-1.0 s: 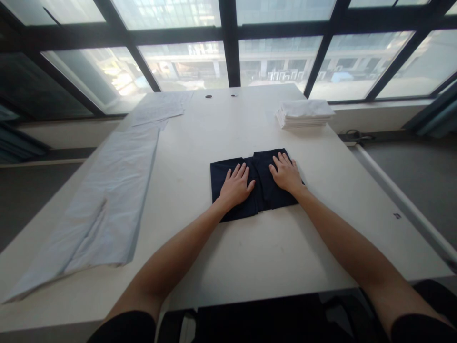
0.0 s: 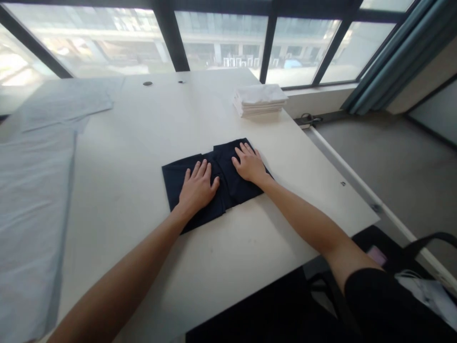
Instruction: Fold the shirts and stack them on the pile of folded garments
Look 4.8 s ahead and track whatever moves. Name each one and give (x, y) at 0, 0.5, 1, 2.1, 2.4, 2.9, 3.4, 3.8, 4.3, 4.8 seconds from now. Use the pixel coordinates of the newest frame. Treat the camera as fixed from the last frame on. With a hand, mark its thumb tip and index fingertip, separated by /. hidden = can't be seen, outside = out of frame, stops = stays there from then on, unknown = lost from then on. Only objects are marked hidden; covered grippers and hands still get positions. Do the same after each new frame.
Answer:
right hand: (233, 158)/(234, 147) (233, 157)/(234, 147) (220, 172)/(219, 159) (224, 166)/(222, 154) (229, 160)/(227, 151) (234, 159)/(234, 149) (225, 164)/(221, 153) (229, 161)/(228, 150) unknown

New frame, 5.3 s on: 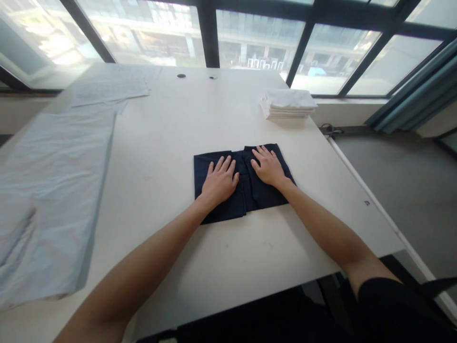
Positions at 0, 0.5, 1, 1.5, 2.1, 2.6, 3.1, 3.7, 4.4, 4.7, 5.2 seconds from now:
left hand: (238, 173)/(236, 161) (238, 174)/(237, 161) (238, 173)/(236, 161) (238, 173)/(236, 161) (238, 174)/(236, 161) (241, 180)/(239, 166) (253, 213)/(247, 189) (235, 182)/(234, 167) (236, 183)/(234, 168) stops

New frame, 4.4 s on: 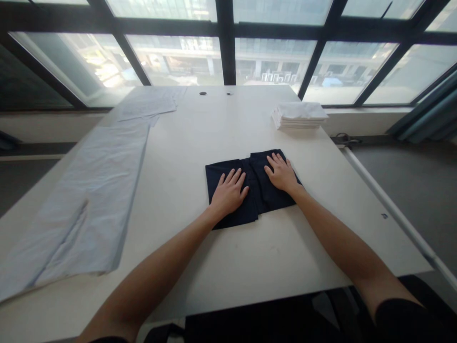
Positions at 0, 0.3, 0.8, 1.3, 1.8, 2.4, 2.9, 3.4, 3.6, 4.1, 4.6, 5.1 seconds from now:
right hand: (265, 167)/(267, 157) (266, 167)/(268, 156) (266, 167)/(269, 157) (266, 168)/(269, 159) (267, 168)/(269, 159) (258, 171)/(258, 161) (275, 162)/(277, 154) (257, 174)/(255, 162) (255, 178)/(252, 165) (262, 167)/(265, 159) (270, 165)/(272, 155) (263, 181)/(265, 166)

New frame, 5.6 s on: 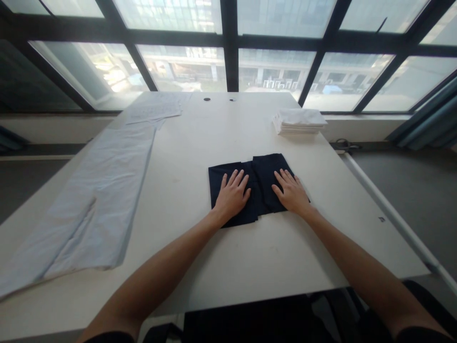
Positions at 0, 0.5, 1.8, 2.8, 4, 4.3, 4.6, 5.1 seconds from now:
left hand: (250, 190)/(249, 177) (244, 196)/(242, 181) (236, 168)/(232, 158) (258, 183)/(254, 169) (258, 183)/(258, 169) unknown
right hand: (273, 185)/(275, 172) (273, 185)/(275, 172) (273, 185)/(274, 172) (269, 192)/(265, 176) (267, 198)/(262, 183) (276, 188)/(275, 175) (286, 183)/(289, 171) (269, 192)/(268, 177)

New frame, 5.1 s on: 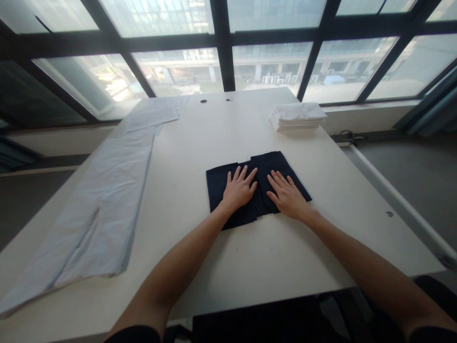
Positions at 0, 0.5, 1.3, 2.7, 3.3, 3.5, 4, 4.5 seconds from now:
right hand: (268, 192)/(267, 176) (288, 178)/(291, 166) (271, 191)/(261, 179) (268, 196)/(259, 181) (264, 205)/(256, 188) (261, 213)/(253, 193) (258, 216)/(251, 193) (264, 201)/(257, 189)

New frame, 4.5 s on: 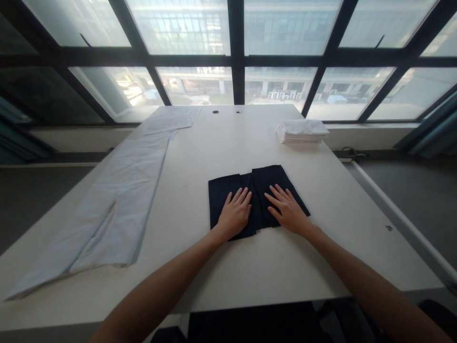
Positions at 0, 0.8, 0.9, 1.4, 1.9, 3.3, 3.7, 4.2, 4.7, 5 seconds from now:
dark navy folded shirt: (256, 201) (256, 201) (258, 201) (255, 198) (237, 204) (232, 207) (233, 206) (239, 204) (245, 201) (247, 202)
left hand: (250, 205)/(252, 193) (250, 206)/(251, 192) (250, 206)/(248, 191) (250, 206)/(246, 191) (216, 180)/(226, 180) (227, 195)/(234, 184) (229, 194)/(233, 182) (221, 188)/(224, 179) (218, 186)/(218, 185) (218, 187)/(218, 192)
right hand: (269, 207)/(263, 195) (293, 190)/(294, 184) (292, 190)/(292, 185) (278, 184)/(274, 173) (232, 194)/(233, 178) (222, 223)/(224, 199) (230, 244)/(222, 224) (264, 223)/(245, 217) (272, 202)/(264, 207) (278, 199)/(272, 205)

